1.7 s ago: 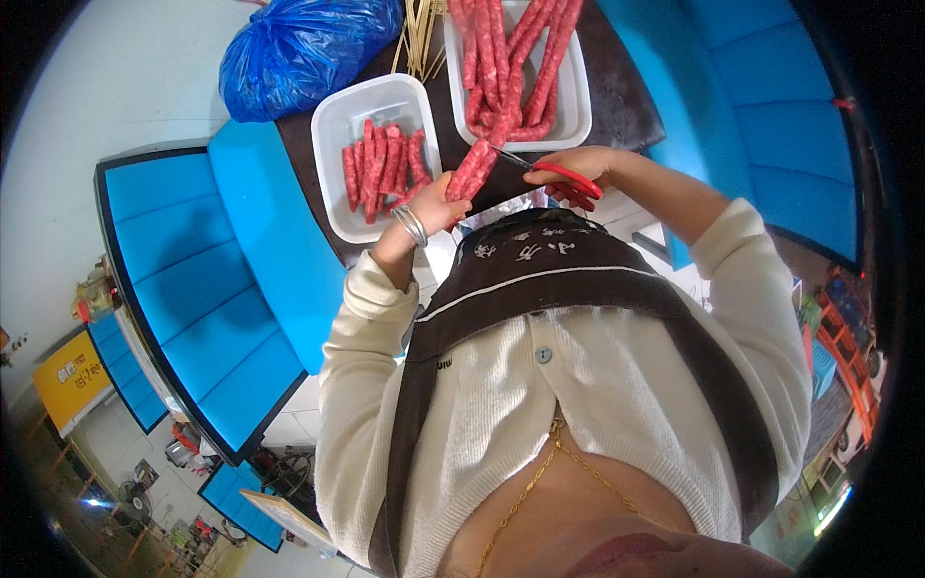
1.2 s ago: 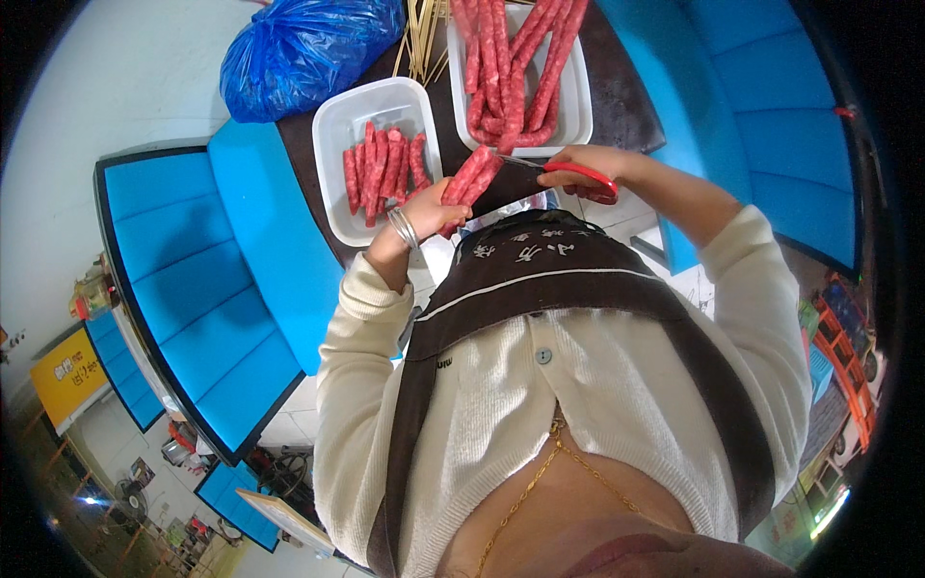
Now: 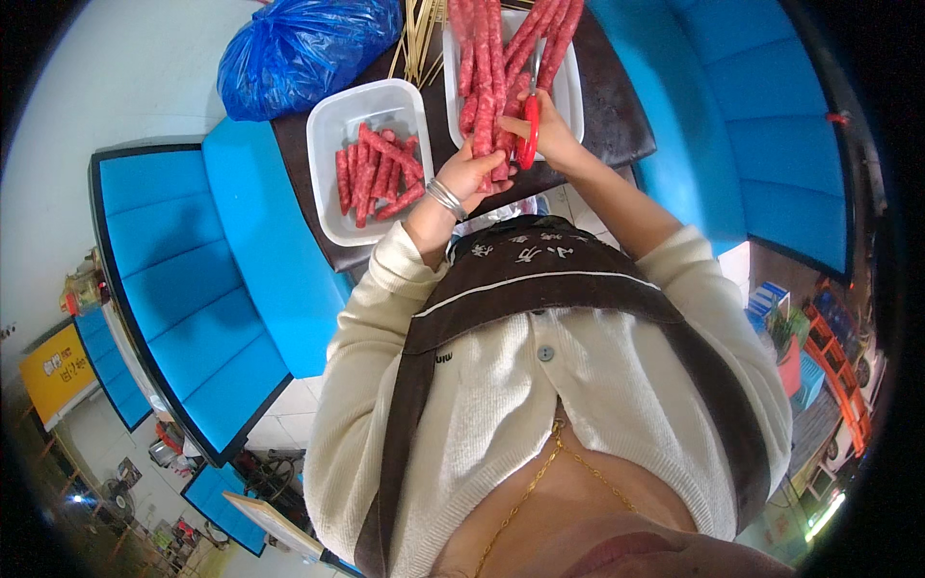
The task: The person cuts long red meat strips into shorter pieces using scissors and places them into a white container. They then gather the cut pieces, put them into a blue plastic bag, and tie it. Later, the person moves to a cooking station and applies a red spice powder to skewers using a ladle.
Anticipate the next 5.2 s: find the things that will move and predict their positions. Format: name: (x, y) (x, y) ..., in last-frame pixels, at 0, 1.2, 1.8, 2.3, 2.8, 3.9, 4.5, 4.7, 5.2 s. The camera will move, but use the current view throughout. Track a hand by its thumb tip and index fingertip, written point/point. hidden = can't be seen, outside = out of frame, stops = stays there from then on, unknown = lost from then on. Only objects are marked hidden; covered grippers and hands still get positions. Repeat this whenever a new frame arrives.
red-handled scissors: (532, 108) (505, 112) (497, 114) (547, 154) (573, 144) (541, 60) (586, 52) (610, 30) (563, 45)
short red sausage piece: (483, 133) (463, 141) (453, 134) (452, 134) (487, 125) (390, 151) (429, 119) (445, 114) (429, 128)
long red sausage strip: (491, 72) (481, 87) (472, 82) (502, 80) (527, 82) (516, 71) hidden hidden hidden
long folded red sausage strip: (559, 46) (559, 46) (559, 46) (559, 46) (559, 46) (559, 46) (560, 10) outside (542, 24)
left hand: (500, 149)/(503, 134) (477, 146)/(494, 139) (475, 167)/(467, 143) (453, 167)/(450, 143) (483, 160)/(480, 141) (404, 180)/(388, 152) (447, 148)/(439, 121) (461, 144)/(454, 118) (449, 154)/(438, 134)
right hand: (500, 120)/(517, 96) (494, 135)/(487, 104) (485, 147)/(478, 107) (535, 164)/(531, 157) (549, 144)/(550, 151) (541, 65)/(546, 61) (558, 47)/(584, 31) (566, 25)/(597, 3) (550, 49)/(557, 32)

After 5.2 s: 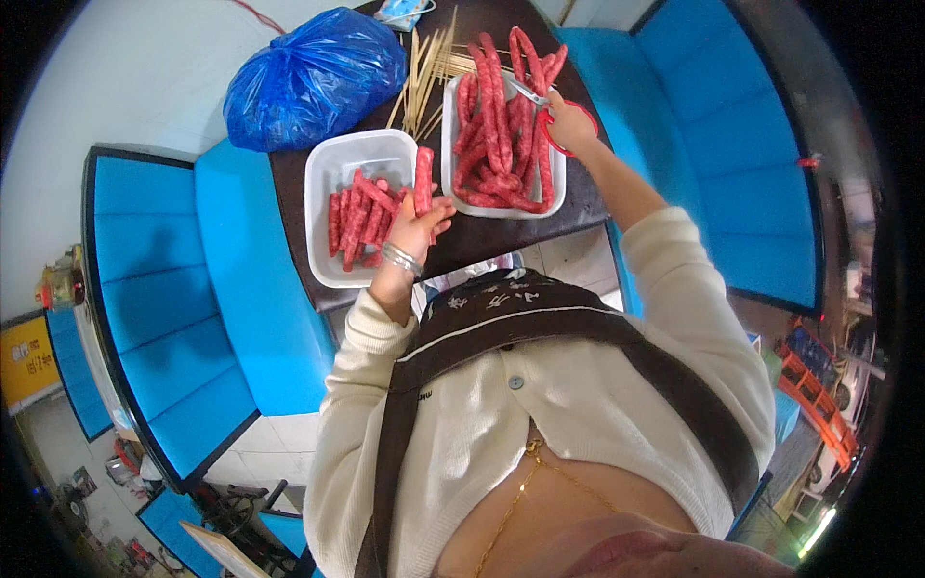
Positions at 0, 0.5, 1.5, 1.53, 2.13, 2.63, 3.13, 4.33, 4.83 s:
red-handled scissors: (552, 110) (490, 65) (538, 82) (536, 82) (507, 177) (537, 182) (529, 188) (505, 185) (537, 244)
short red sausage piece: (423, 181) (376, 237) (471, 214) (469, 208) (458, 218) (481, 206) (486, 223) (459, 214) (439, 210)
long folded red sausage strip: (542, 94) (500, 130) (496, 132) (499, 132) (508, 125) (510, 118) (509, 116) (503, 116) (514, 121)
left hand: (440, 207)/(431, 187) (400, 254)/(388, 235) (483, 215)/(491, 208) (482, 218)/(490, 213) (468, 219)/(483, 218) (487, 222)/(505, 219) (497, 228)/(511, 227) (471, 224)/(475, 212) (445, 243)/(442, 230)
right hand: (540, 113)/(548, 97) (483, 76)/(501, 60) (545, 93)/(523, 70) (547, 98)/(533, 69) (489, 182)/(496, 163) (514, 189)/(520, 168) (508, 197)/(518, 173) (489, 184)/(496, 170) (520, 245)/(521, 256)

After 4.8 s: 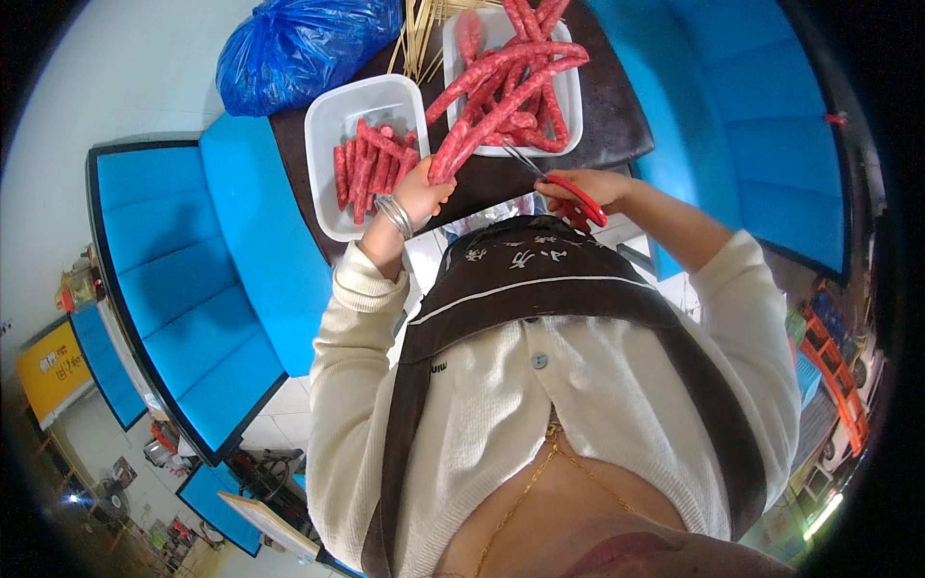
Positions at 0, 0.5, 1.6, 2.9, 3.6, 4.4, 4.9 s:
red-handled scissors: (555, 184) (533, 159) (581, 127) (569, 115) (563, 118) (587, 160) (583, 162)
short red sausage piece: (447, 152) (451, 156) hidden (522, 113) (524, 120) (495, 135) (496, 149)
left hand: (456, 186)/(452, 173) (454, 190)/(453, 177) (481, 121)/(479, 94) (531, 130)/(542, 118) (534, 140)/(538, 123) (495, 164)/(498, 150) (497, 180)/(502, 163)
right hand: (536, 184)/(538, 197) (507, 163)/(515, 172) (571, 121)/(573, 139) (543, 102)/(538, 100) (541, 111)/(533, 107) (566, 159)/(570, 177) (562, 165)/(576, 181)

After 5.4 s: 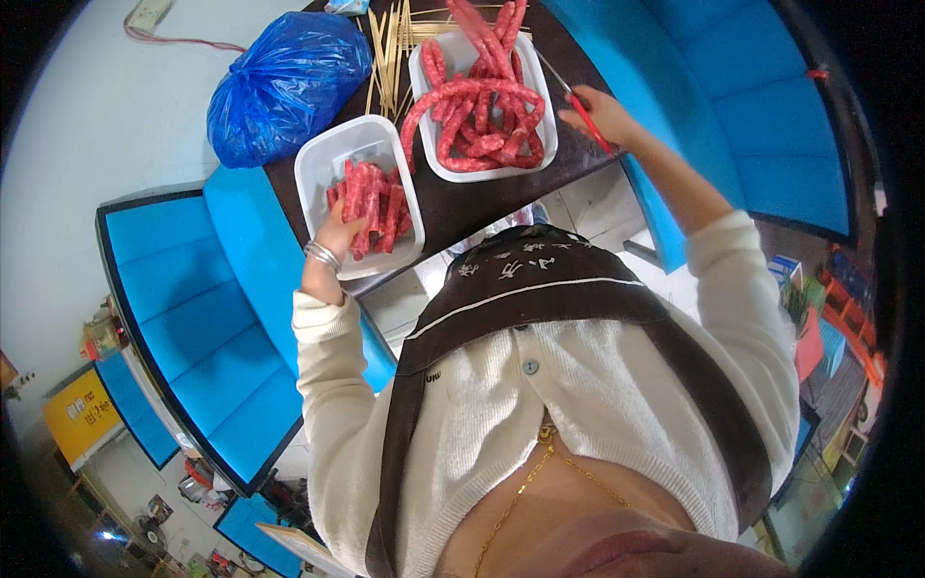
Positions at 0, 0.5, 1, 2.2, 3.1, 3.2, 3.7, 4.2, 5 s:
red-handled scissors: (577, 103) (536, 66) (555, 66) (490, 158) (487, 156) (485, 157) (516, 191) (505, 187) (548, 161)
short red sausage piece: (354, 197) (440, 140) (509, 129) (446, 194) (443, 193) (443, 192) (433, 204) (436, 211) (392, 153)
long folded red sausage strip: (474, 85) (476, 82) (525, 52) (454, 114) (448, 109) (448, 106) (460, 106) (459, 106) (468, 99)
left hand: (369, 215)/(361, 191) (455, 173)/(451, 147) (524, 160)/(530, 149) (450, 194)/(468, 196) (456, 199)/(465, 188) (456, 203)/(461, 189) (441, 236)/(436, 220) (445, 243)/(440, 232) (404, 181)/(392, 164)
right hand: (556, 116)/(566, 107) (528, 90)/(524, 51) (526, 64)/(552, 38) (470, 176)/(475, 149) (466, 171)/(472, 148) (465, 173)/(470, 151) (497, 206)/(515, 210) (484, 204)/(510, 204) (538, 167)/(552, 178)

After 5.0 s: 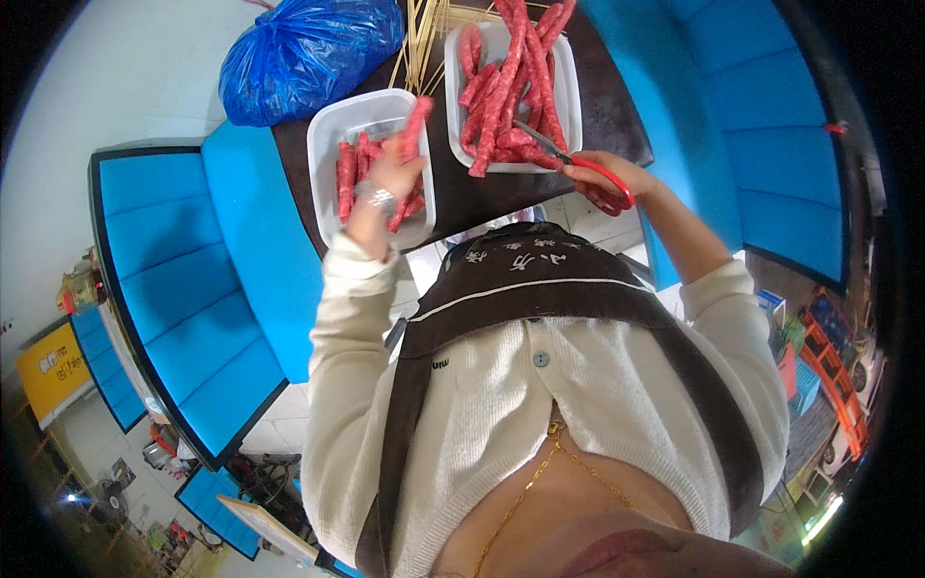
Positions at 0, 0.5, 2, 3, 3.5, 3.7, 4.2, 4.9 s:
red-handled scissors: (575, 163) (605, 143) (518, 65) (523, 72) (512, 78) (576, 60) (485, 92) (499, 88)
short red sausage piece: (413, 130) (456, 70) (467, 83) (472, 105) (464, 112) (416, 112) (389, 150) (380, 157)
short red sausage piece: hidden hidden (488, 97) (492, 107) (483, 114) (437, 120) (406, 152) (397, 156)
left hand: (422, 161)/(411, 142) (462, 105)/(451, 92) (491, 107)/(495, 89) (496, 119)/(494, 92) (486, 128)/(479, 101) (447, 129)/(435, 113) (410, 162)/(410, 148) (405, 163)/(411, 154)
right hand: (566, 168)/(575, 180) (589, 144)/(592, 143) (495, 79)/(501, 59) (493, 92)/(504, 63) (490, 93)/(498, 65) (545, 65)/(551, 47) (503, 80)/(483, 81) (501, 88)/(484, 88)

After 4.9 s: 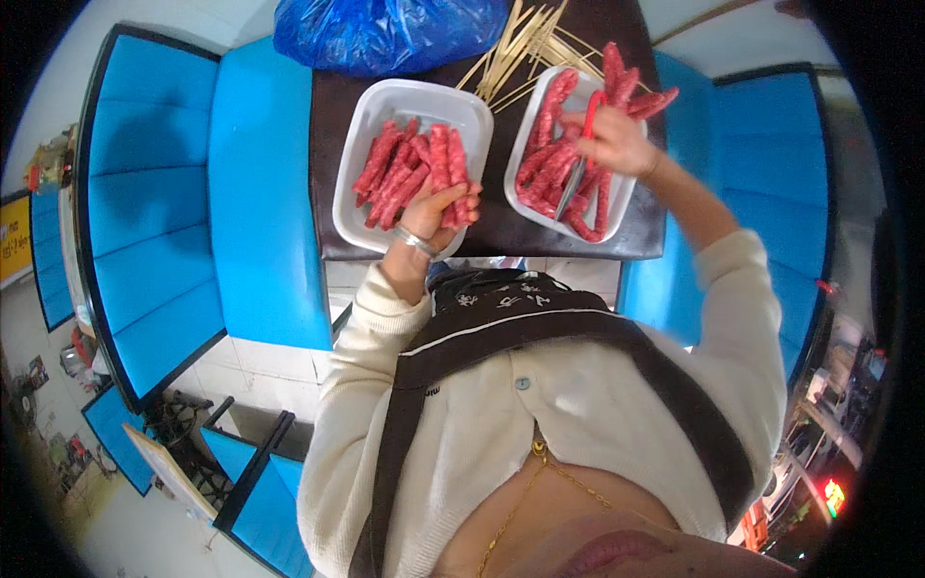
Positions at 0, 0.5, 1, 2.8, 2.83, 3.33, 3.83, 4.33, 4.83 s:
red-handled scissors: (582, 152) (577, 210) (597, 144) (626, 163) (619, 166) (638, 139) (561, 171) (633, 144) (613, 160)
short red sausage piece: (439, 163) (527, 152) (532, 162) (500, 169) (497, 167) (461, 175) (417, 178) (495, 155) (525, 154)
short red sausage piece: (458, 171) (545, 163) (548, 176) (517, 178) (514, 175) (480, 179) (437, 174) (514, 160) (544, 165)
long folded red sausage strip: (556, 159) (612, 132) (592, 129) (586, 146) (586, 146) (586, 146) (586, 146) (592, 141) (592, 156)
left hand: (464, 183)/(471, 175) (541, 177)/(550, 158) (547, 190)/(556, 176) (516, 203)/(525, 184) (512, 202)/(521, 183) (480, 203)/(484, 186) (446, 193)/(451, 186) (517, 188)/(516, 165) (542, 192)/(547, 162)
right hand: (583, 152)/(571, 146) (583, 202)/(576, 194) (581, 158)/(591, 132) (613, 168)/(624, 143) (611, 172)/(619, 148) (621, 154)/(635, 129) (571, 174)/(566, 167) (605, 150)/(618, 125) (581, 173)/(600, 146)

